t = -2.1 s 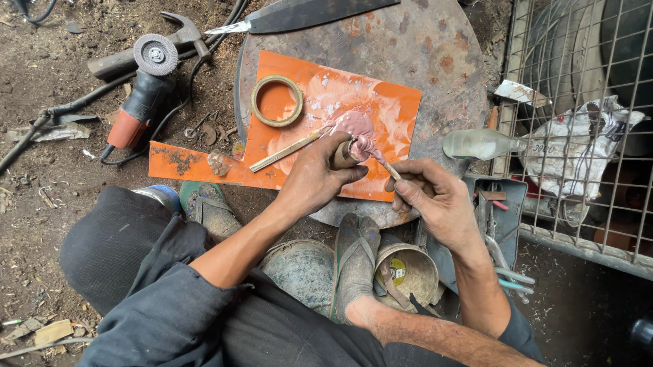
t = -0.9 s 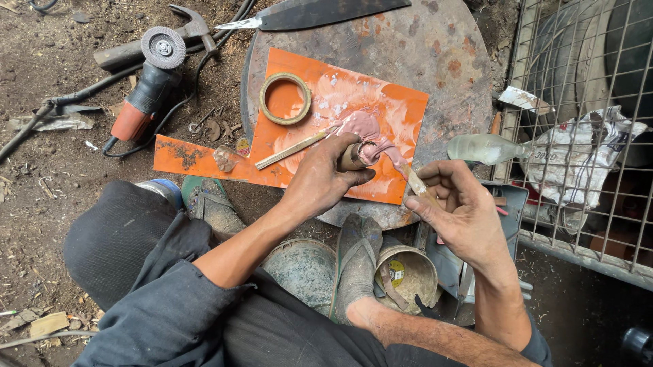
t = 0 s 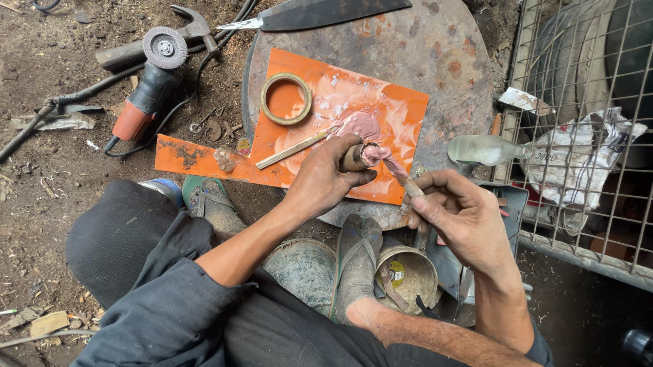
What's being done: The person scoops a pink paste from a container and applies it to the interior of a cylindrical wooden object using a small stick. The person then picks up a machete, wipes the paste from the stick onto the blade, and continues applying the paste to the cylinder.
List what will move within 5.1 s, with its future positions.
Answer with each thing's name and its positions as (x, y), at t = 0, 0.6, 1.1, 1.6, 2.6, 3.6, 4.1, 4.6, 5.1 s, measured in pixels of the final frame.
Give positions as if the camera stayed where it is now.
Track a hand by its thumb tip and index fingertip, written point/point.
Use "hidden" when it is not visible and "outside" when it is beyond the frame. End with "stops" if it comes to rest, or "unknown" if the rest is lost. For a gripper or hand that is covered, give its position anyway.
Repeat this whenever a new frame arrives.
short dark wooden handle: (358, 157) (359, 158) (336, 140) (206, 71) (229, 100) stops
wooden paste applicator stick: (410, 187) (409, 189) (409, 168) (379, 175) (365, 170) (381, 195) (380, 170) (397, 168) (397, 168)
left hand: (373, 179)/(363, 145) (374, 180)/(364, 146) (353, 157)/(342, 120) (227, 86)/(211, 57) (223, 111)/(234, 81) (183, 140)/(185, 100) (176, 85)/(172, 75) outside outside
right hand: (417, 203)/(414, 185) (415, 205)/(414, 187) (414, 178)/(412, 166) (386, 186)/(395, 172) (369, 210)/(372, 201) (303, 264)/(317, 265) (372, 181)/(372, 174) (392, 83)/(421, 56) (383, 88)/(417, 60)

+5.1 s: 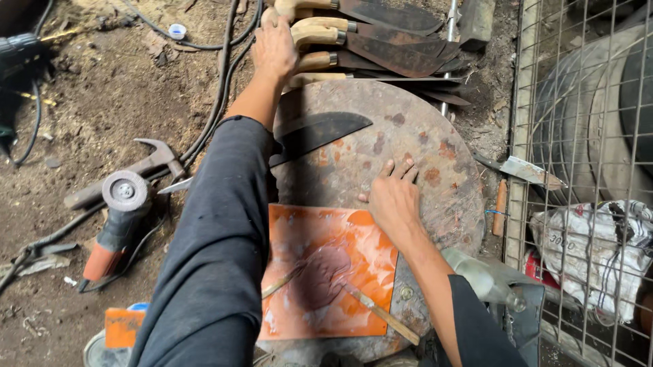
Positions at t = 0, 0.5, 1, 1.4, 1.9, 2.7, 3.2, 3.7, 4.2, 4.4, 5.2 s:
light wooden handle with metal ferrule: (311, 36) (328, 36) (287, 209) outside outside outside outside outside outside outside outside
long rusty machete blade: (400, 53) (418, 50) (499, 120) (504, 333) outside outside outside outside outside outside outside
left hand: (287, 46)/(283, 19) (321, 48)/(309, 35) (294, 227)/(277, 194) outside/(335, 366) outside outside outside outside outside outside outside/(221, 353)
right hand: (359, 195)/(394, 160) (359, 198)/(395, 163) (378, 178)/(377, 151) (471, 306)/(417, 255) outside/(445, 338) outside outside outside outside outside outside

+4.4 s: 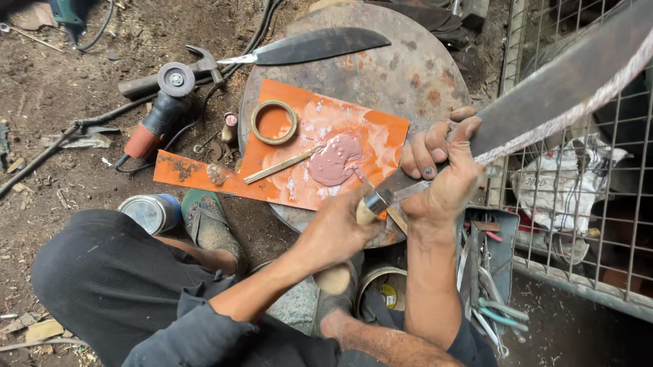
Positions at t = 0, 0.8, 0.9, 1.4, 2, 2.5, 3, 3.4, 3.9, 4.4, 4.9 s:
light wooden handle with metal ferrule: (349, 236) (252, 229) (224, 200) (99, 127) (122, 116) (132, 139) (127, 138) (133, 127) (147, 129) (150, 124) (163, 91)
long rusty machete blade: (541, 102) (608, 102) (577, 60) (443, 96) (439, 84) (190, 126) (182, 117) (157, 130) (128, 153) (389, 56) (448, 104)
left hand: (379, 228)/(377, 207) (267, 211)/(250, 182) (226, 201)/(225, 179) (147, 116)/(144, 115) (136, 132)/(125, 111) (154, 148)/(149, 124) (152, 159)/(145, 117) (161, 147)/(156, 117) (160, 143)/(162, 116) (180, 126)/(170, 110) (190, 109)/(163, 78)
right hand: (477, 121)/(459, 116) (622, 79)/(604, 82) (543, 79)/(549, 73) (430, 126)/(460, 114) (434, 118)/(458, 108) (243, 169)/(250, 168) (248, 155)/(252, 154) (251, 157)/(249, 156) (235, 169)/(236, 162) (402, 94)/(408, 99) (436, 128)/(459, 123)

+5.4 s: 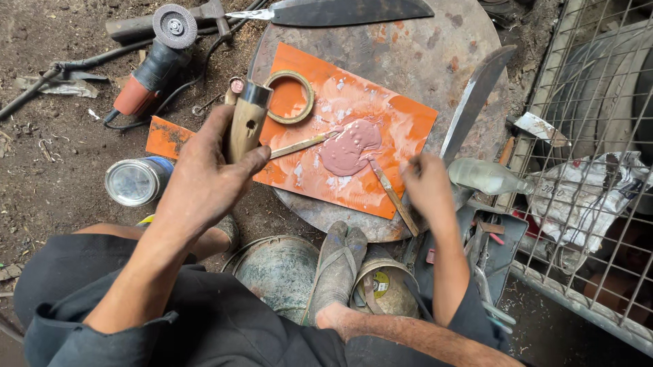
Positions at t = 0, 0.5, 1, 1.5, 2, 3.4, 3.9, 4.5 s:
wooden paste applicator stick: (393, 196) (391, 186) (398, 168) (381, 175) (396, 173) (404, 180) stops
light wooden handle with metal ferrule: (245, 128) (281, 117) (282, 116) (284, 114) (289, 116) (322, 154) (330, 160) (331, 160)
left hand: (269, 150)/(247, 107) (291, 145)/(277, 102) (293, 140)/(280, 95) (296, 139)/(284, 101) (299, 140)/(288, 104) (325, 178)/(331, 141) (329, 185)/(349, 149) (332, 185)/(350, 145)
right hand: (409, 167)/(418, 162) (397, 197)/(406, 194) (400, 176)/(403, 167) (377, 186)/(385, 174) (394, 188)/(401, 178) (411, 197)/(404, 187) (409, 196)/(407, 185) (411, 195)/(412, 187)

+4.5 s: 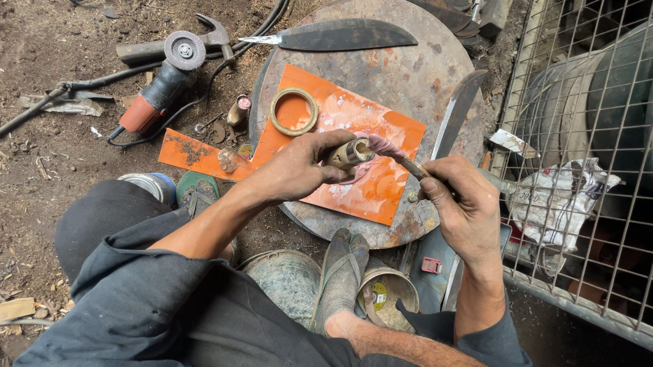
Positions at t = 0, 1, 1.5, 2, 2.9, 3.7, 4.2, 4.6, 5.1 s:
right hand: (420, 180)/(421, 174) (420, 179)/(422, 173) (421, 178)/(422, 171) (421, 177)/(423, 168) (422, 180)/(424, 172) (412, 197)/(423, 177) (419, 188)/(421, 175) (419, 190)/(428, 169) (422, 193)/(422, 176)

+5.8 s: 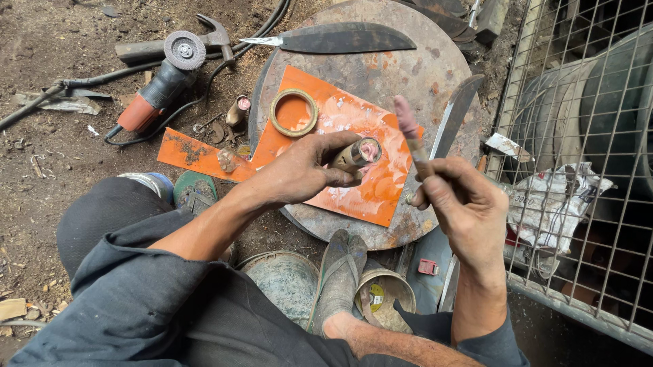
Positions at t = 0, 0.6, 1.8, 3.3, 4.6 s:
wooden paste applicator stick: (420, 160) (391, 175) (386, 181) (415, 179) (420, 171)
light wooden handle with metal ferrule: (351, 158) (331, 132) (332, 133) (344, 152) (349, 159)
left hand: (350, 183)/(369, 149) (339, 158)/(342, 113) (336, 158)/(342, 115) (340, 172)/(352, 134) (348, 180)/(362, 141)
right hand: (427, 182)/(426, 168) (397, 185)/(401, 175) (386, 192)/(386, 182) (418, 195)/(416, 178) (424, 184)/(437, 169)

